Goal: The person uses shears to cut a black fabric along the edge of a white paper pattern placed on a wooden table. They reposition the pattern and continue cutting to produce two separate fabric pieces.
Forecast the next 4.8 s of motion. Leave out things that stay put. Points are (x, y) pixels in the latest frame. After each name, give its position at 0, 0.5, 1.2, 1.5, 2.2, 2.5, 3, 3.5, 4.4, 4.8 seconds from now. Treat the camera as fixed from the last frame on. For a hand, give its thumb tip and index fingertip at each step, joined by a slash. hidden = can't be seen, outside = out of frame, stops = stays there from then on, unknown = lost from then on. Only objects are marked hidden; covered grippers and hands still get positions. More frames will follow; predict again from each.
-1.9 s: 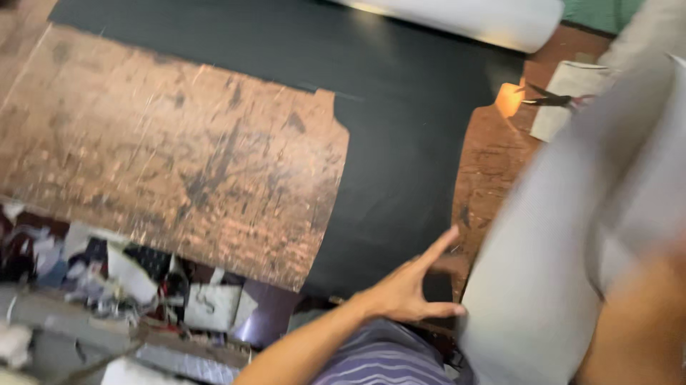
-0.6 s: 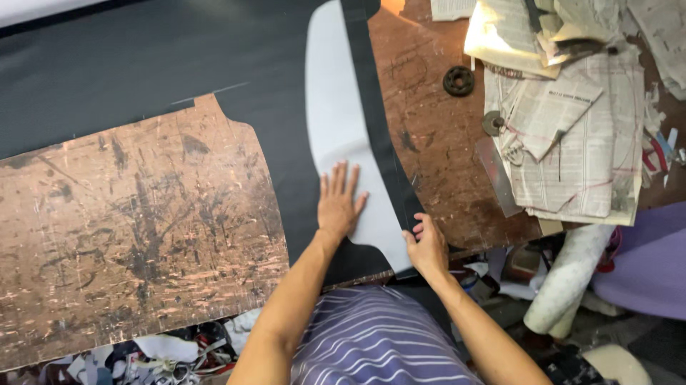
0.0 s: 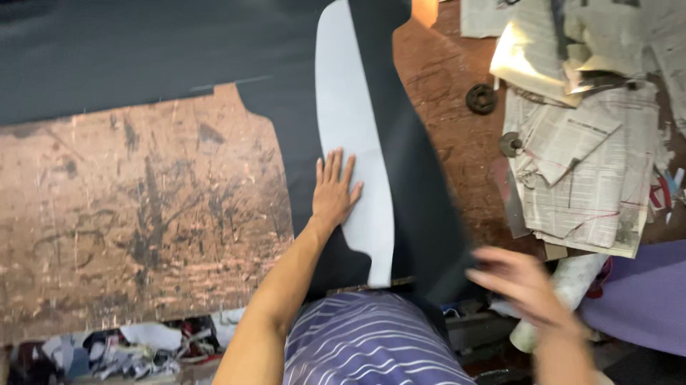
white curved pattern piece: (352, 144) (356, 132) (376, 141) (376, 144) (377, 137) (378, 144) stops
white curved pattern piece with black reverse: (420, 182) (415, 246) (329, 138) (322, 141) (315, 129) (316, 132) stops
left hand: (363, 182)/(352, 152) (376, 212)/(406, 208) (334, 212)/(314, 181) (318, 220)/(306, 197) (340, 187)/(333, 161) (355, 192)/(346, 159) (375, 209)/(364, 163) (377, 203)/(366, 158) (377, 203)/(368, 156) (372, 204)/(359, 153)
right hand: (481, 280)/(474, 259) (473, 127)/(469, 93) (383, 214)/(391, 185) (388, 219)/(401, 190) (375, 203)/(382, 176) (411, 200)/(419, 181) (414, 246)/(426, 244) stops

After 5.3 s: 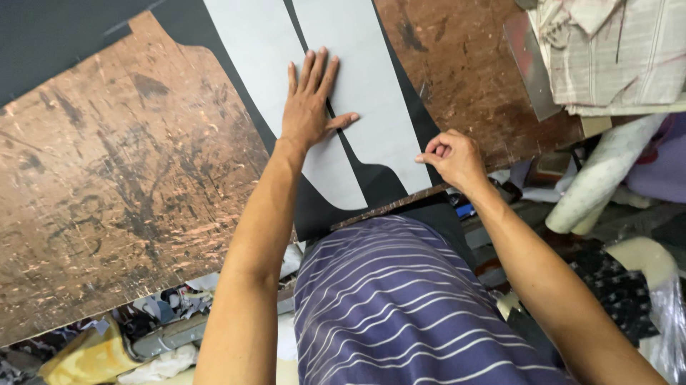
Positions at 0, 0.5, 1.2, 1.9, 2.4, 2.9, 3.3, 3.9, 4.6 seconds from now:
flat rectangular metal plate: (531, 67) (531, 67) (531, 67) (531, 67) (529, 62) (498, 102) (384, 109) (386, 117) (386, 117)
left hand: (362, 124)/(335, 59) (364, 129)/(342, 62) (362, 127)/(335, 62) (361, 120)/(336, 58) (365, 124)/(341, 57) (362, 138)/(341, 57) stops
right hand: (417, 159)/(429, 154) (417, 161)/(429, 155) (417, 163)/(429, 155) (496, 95)/(508, 89) (522, 87)/(548, 63) (495, 120)/(512, 101) (396, 135)/(405, 110) outside outside

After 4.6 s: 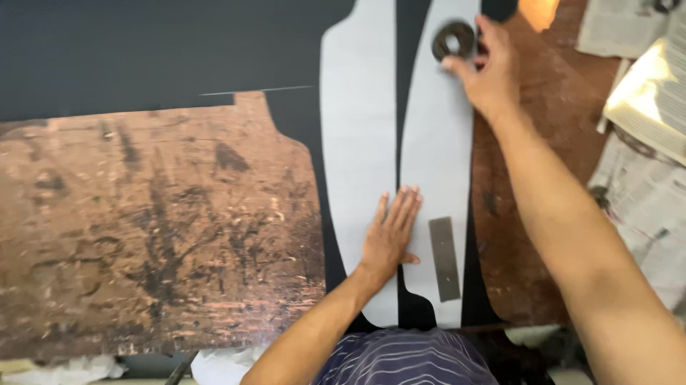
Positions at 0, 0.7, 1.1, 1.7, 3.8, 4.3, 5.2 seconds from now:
round brass disc weight: (602, 197) (593, 202) (467, 168) (444, 181) stops
shears with red and black handles: hidden hidden hidden outside hidden (514, 366) (456, 365)
stack of newspaper patterns: (643, 214) (643, 214) (550, 197) (558, 201) (620, 325) stops
left hand: (417, 267)/(419, 197) (409, 260)/(421, 202) (447, 282)/(437, 245) (505, 244)/(490, 215) (414, 315)/(414, 302) (441, 313)/(457, 263) (437, 318)/(457, 269)
right hand: (443, 58)/(474, 10) (593, 203)/(599, 195) (458, 170)/(469, 162) (508, 201)/(506, 171) unknown

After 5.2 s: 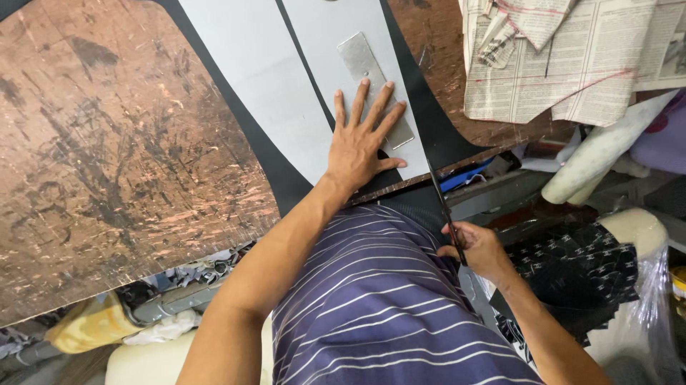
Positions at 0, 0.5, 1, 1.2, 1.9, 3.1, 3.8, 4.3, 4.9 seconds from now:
shears with red and black handles: (448, 219) (445, 216) (442, 212) (441, 208) (436, 191) (425, 159) (423, 144) (420, 135) (417, 124)
left hand: (403, 170)/(404, 102) (404, 172)/(405, 102) (403, 172)/(404, 103) (402, 172)/(402, 104) (405, 171)/(401, 106) (405, 172)/(391, 94) (405, 172)/(389, 93) (405, 153)/(387, 91) (377, 79)/(376, 43)
right hand: (441, 252)/(443, 233) (435, 249)/(439, 232) (431, 245)/(437, 229) (427, 238)/(434, 224) (421, 224)/(431, 210) (411, 191)/(423, 182) (410, 175)/(422, 166) (406, 171)/(422, 166) (404, 167)/(418, 159)

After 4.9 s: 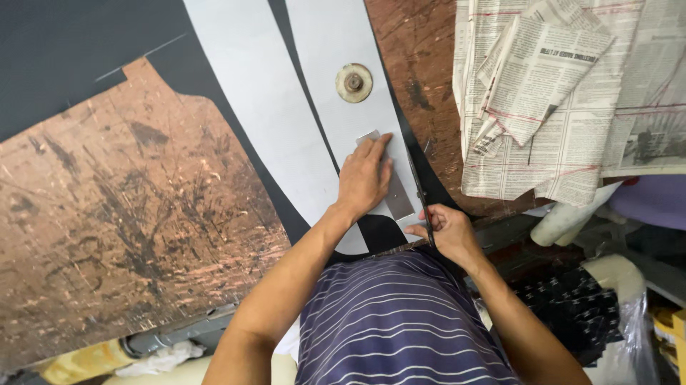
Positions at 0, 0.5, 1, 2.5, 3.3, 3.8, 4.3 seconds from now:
shears with red and black handles: (421, 198) (419, 190) (415, 174) (408, 149) (410, 150) (408, 143) (407, 143)
left hand: (389, 162)/(389, 134) (387, 162)/(384, 127) (387, 164)/(381, 122) (367, 129)/(376, 61) (368, 126)/(369, 67) (367, 127)/(365, 68) (368, 127)/(371, 63)
right hand: (409, 230)/(421, 222) (406, 222)/(419, 214) (400, 207)/(413, 200) (393, 180)/(406, 174) (394, 180)/(407, 172) (391, 173)/(405, 168) (392, 173)/(405, 167)

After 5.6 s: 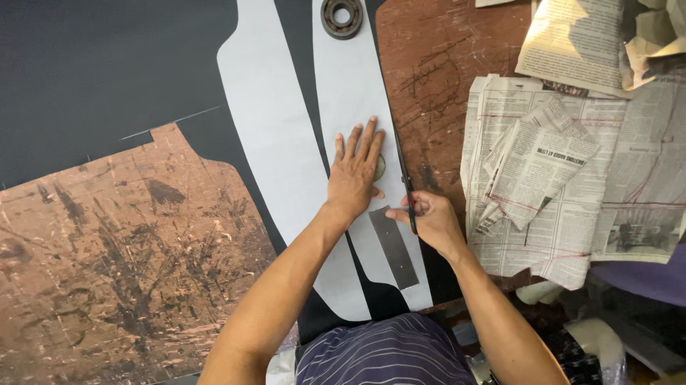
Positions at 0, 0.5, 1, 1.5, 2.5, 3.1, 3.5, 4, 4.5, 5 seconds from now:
shears with red and black handles: (406, 184) (404, 173) (402, 162) (402, 162) (402, 164) (401, 158) (403, 161) (403, 158) (399, 145) (396, 128)
left hand: (379, 201)/(382, 131) (378, 201)/(378, 130) (379, 199)/(378, 131) (382, 194)/(381, 132) (360, 23)/outside (354, 24)/(353, 2) (354, 24)/(352, 1) (355, 24)/(352, 1) (355, 19)/outside (355, 20)/outside
right hand: (390, 216)/(404, 211) (388, 205)/(401, 200) (385, 195)/(398, 189) (386, 193)/(399, 187) (385, 196)/(399, 191) (385, 189)/(397, 184) (387, 193)/(400, 188) (386, 188)/(398, 185) (381, 175)/(395, 173) (378, 161)/(392, 158)

